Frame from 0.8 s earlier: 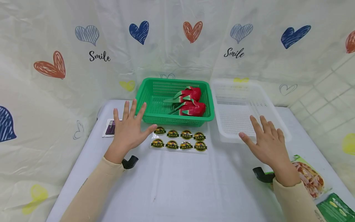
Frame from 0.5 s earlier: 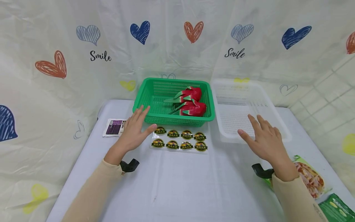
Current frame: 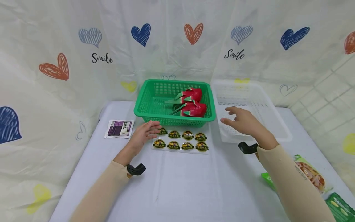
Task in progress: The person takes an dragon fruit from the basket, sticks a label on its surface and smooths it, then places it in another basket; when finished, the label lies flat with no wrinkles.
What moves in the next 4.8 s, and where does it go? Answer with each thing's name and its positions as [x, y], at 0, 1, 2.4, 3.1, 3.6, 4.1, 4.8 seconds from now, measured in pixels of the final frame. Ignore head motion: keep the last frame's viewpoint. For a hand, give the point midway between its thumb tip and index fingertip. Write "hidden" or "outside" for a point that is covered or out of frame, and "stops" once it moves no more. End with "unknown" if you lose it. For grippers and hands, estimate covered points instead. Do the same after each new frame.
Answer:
red dragon fruit: [194, 110] [189, 109] [191, 104] [195, 123] [198, 149] [199, 163] [196, 168]
left hand: [161, 122] [165, 115] stops
right hand: [228, 115] [196, 112] [201, 102] [204, 122] [207, 148] [207, 162] [200, 166]

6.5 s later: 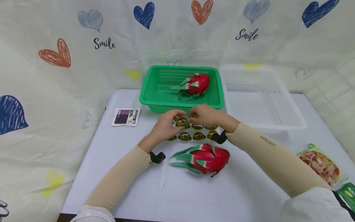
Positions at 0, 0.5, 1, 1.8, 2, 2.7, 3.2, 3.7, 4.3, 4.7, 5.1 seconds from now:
oval black and gold label: [182, 123] [184, 123] [175, 126] [179, 126] [183, 127] [201, 128] [216, 151] [226, 164] stops
left hand: [189, 121] [179, 117] [175, 126] [177, 125] [176, 125] [190, 122] [213, 156] [224, 169] [218, 165] stops
right hand: [193, 122] [195, 124] [185, 127] [185, 124] [190, 125] [209, 129] [223, 147] [235, 164] [233, 163] [233, 159] [233, 159]

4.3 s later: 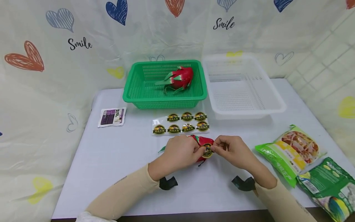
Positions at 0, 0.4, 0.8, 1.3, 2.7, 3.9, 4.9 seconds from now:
red dragon fruit: [198, 148] [198, 148] [198, 148] [198, 148] [198, 149] [190, 150] [220, 138]
oval black and gold label: [207, 151] [207, 151] [207, 152] [204, 151] [205, 153] [202, 153] [240, 139]
left hand: [202, 154] [201, 152] [200, 152] [203, 159] [201, 150] [198, 117] [212, 91]
right hand: [217, 151] [217, 147] [217, 147] [218, 154] [218, 152] [196, 150] [228, 138]

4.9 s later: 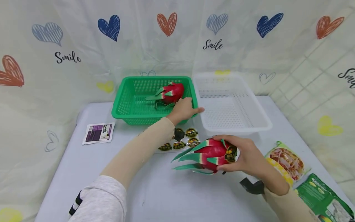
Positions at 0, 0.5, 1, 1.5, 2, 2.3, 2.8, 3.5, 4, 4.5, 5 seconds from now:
red dragon fruit: [212, 155] [232, 111] [231, 98] [228, 104] stops
oval black and gold label: [231, 155] [251, 110] [242, 93] [239, 98] hidden hidden hidden [237, 105] stops
left hand: [203, 106] [203, 109] [203, 111] [204, 111] [203, 109] [203, 108] [181, 118] [148, 117] stops
right hand: [220, 154] [243, 109] [240, 94] [236, 100] [237, 97] [237, 94] [228, 100] [179, 88] [174, 90] [174, 93] [174, 89]

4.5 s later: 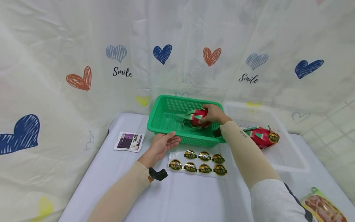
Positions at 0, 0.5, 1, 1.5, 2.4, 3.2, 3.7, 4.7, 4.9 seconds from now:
red dragon fruit: [199, 118] [202, 116] [209, 120] [218, 139] [217, 187] [212, 194] [216, 195] stops
clear sheet of labels: [197, 162] [197, 162] [197, 162] [197, 162] [197, 162] [197, 162] [197, 162] [208, 165] [208, 165]
oval black and gold label: [190, 154] [190, 154] [190, 154] [190, 154] [190, 154] [190, 154] [190, 154] [200, 156] [201, 156]
left hand: [181, 134] [181, 132] [181, 131] [181, 131] [181, 131] [181, 130] [191, 148] [199, 155] [200, 155]
right hand: [205, 114] [207, 111] [215, 116] [227, 137] [225, 186] [217, 194] [228, 168] [207, 153] [207, 153]

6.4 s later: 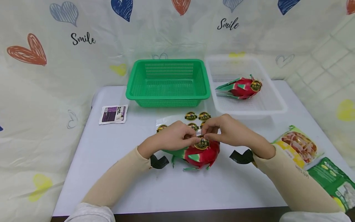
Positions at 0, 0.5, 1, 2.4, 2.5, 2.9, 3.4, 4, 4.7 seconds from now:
oval black and gold label: [202, 143] [209, 146] [211, 153] stops
left hand: [198, 145] [206, 151] [207, 156] [209, 160] [209, 159] [208, 159] [202, 155] [207, 153] [206, 126]
right hand: [209, 138] [220, 151] [222, 157] [223, 155] [224, 156] [224, 159] [226, 157] [223, 154] [209, 150]

